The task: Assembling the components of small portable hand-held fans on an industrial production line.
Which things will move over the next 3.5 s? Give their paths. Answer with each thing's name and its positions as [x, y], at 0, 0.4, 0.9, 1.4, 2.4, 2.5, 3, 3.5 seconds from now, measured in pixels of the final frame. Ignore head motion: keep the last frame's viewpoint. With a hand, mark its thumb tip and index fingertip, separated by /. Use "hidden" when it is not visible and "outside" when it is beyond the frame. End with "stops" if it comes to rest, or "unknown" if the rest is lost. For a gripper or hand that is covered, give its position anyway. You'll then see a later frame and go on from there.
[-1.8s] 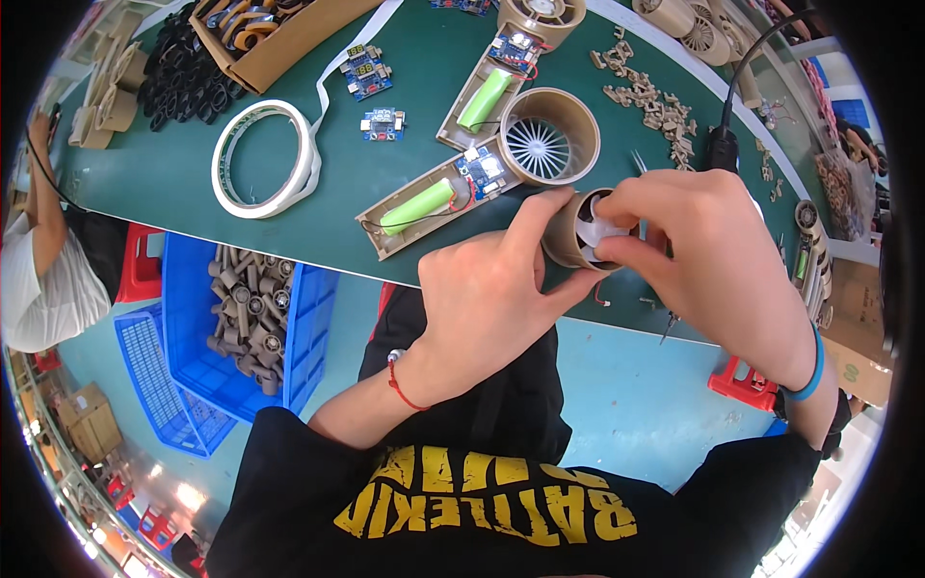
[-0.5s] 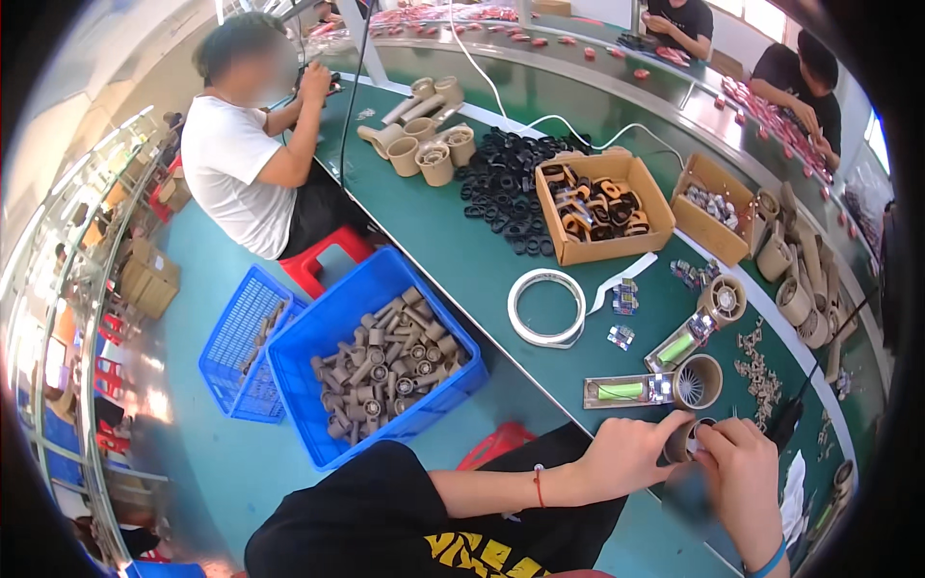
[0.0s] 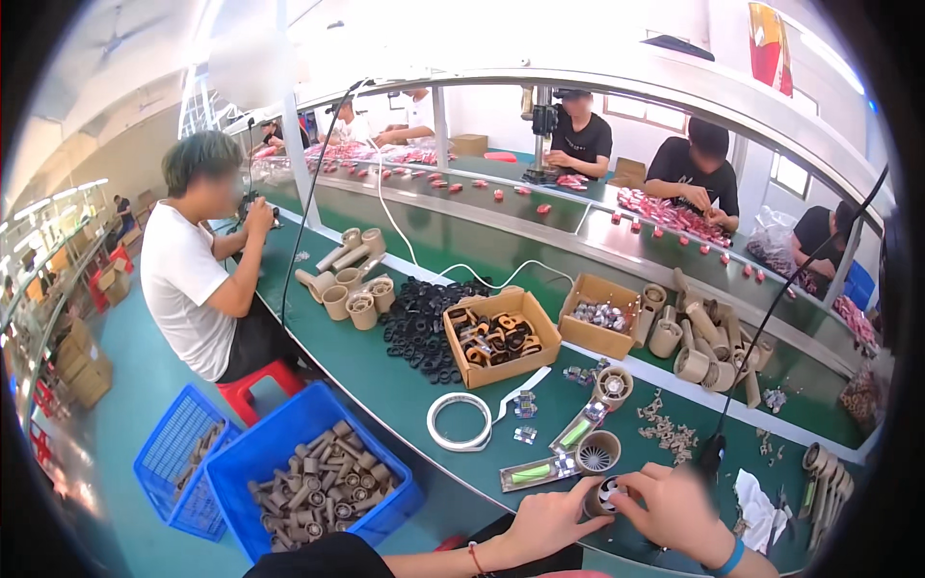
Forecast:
tan cylindrical housing with white impeller: [606, 497] [606, 496] [605, 494] [608, 490] [623, 497] [624, 500] [622, 496] hidden
left hand: [607, 517]/[599, 476] [571, 256]/[553, 223] [535, 78]/[519, 59] [649, 365]/[646, 354] [619, 516]/[621, 468] [621, 517]/[622, 469] [617, 516]/[621, 467] [616, 509]/[621, 462]

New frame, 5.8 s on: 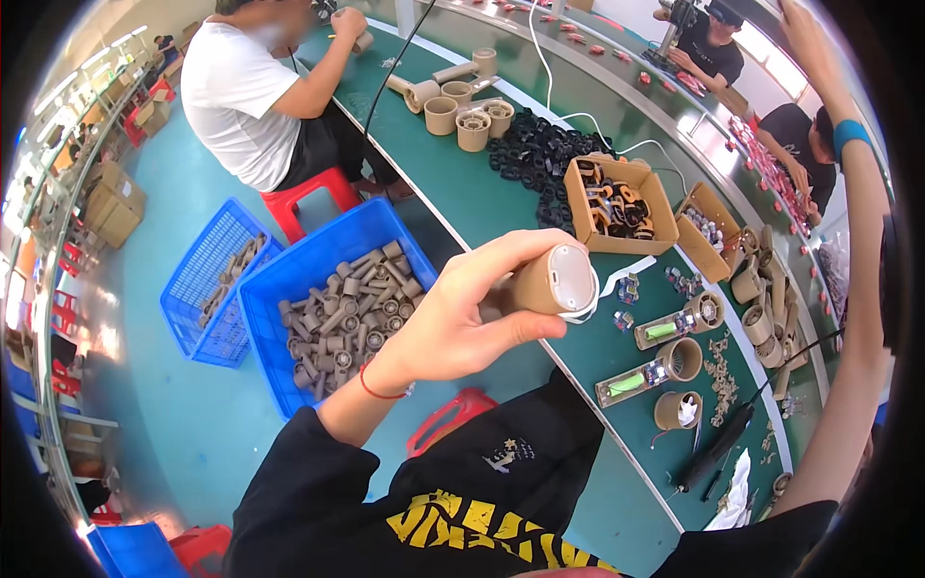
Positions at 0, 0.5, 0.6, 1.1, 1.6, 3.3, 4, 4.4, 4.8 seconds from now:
assembled tan hand-held fan: [538, 286] [580, 360] [557, 391] [601, 527] [597, 520] [565, 477] [560, 478] [558, 478] [552, 479]
black electric screwdriver: [715, 449] [715, 449] [715, 449] [715, 449] [715, 449] [681, 478] [666, 506] [668, 505] [662, 492]
left hand: [564, 341]/[569, 251] [580, 416]/[593, 342] [539, 451]/[558, 379] [542, 547]/[592, 527] [538, 543]/[584, 519] [575, 521]/[586, 487] [590, 520]/[591, 494] [592, 521]/[588, 495] [583, 521]/[590, 493]
right hand: [774, 15]/[784, 15] [787, 183]/[799, 175] [770, 355]/[795, 335] [654, 520]/[655, 527] [643, 503]/[648, 518] [775, 502]/[768, 500] [750, 541]/[737, 551] [774, 534]/[749, 552] [764, 529]/[737, 544]

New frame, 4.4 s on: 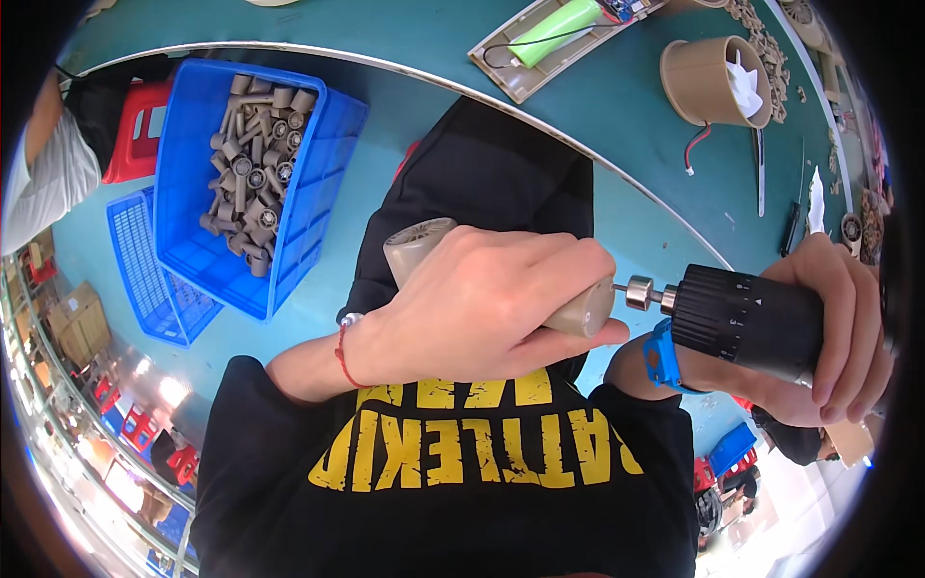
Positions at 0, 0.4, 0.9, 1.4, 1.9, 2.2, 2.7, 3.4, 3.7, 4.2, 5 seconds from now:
black electric screwdriver: [759, 321] [752, 323] [758, 324] [759, 328] [761, 330] [754, 336] [760, 342] [751, 367] [746, 372] [750, 372] [756, 373]
left hand: [609, 337]/[582, 285] [595, 329]/[586, 277] [599, 331]/[591, 277] [603, 332]/[589, 281] [606, 331]/[591, 280] [609, 329]/[589, 285] [591, 320]/[594, 276] [591, 324]/[599, 286] [587, 333]/[596, 290] [569, 341]/[594, 294] [576, 355]/[592, 298]

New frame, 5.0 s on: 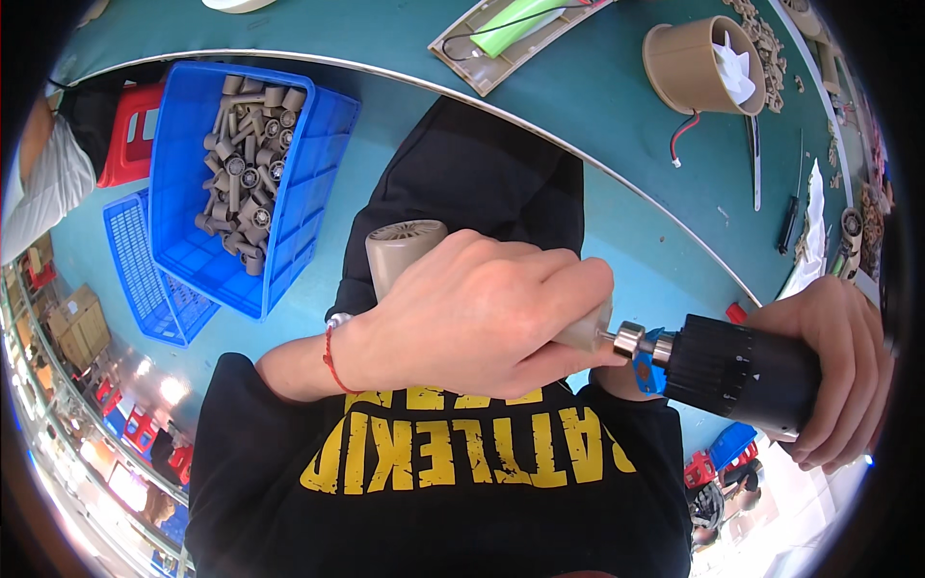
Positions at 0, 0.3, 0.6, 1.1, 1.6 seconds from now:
assembled tan hand-held fan: [484, 292] [506, 315] [518, 354] [516, 369] [517, 370]
black electric screwdriver: [752, 374] [753, 381] [758, 392] [753, 386] [753, 398]
left hand: [562, 355]/[577, 297] [592, 382]/[594, 318] [588, 418]/[602, 354] [592, 426]/[575, 374] [589, 426]/[572, 373]
right hand: [823, 462]/[832, 445] [827, 442]/[844, 422] [793, 474]/[826, 447] [804, 448]/[843, 418] [793, 437]/[840, 416]

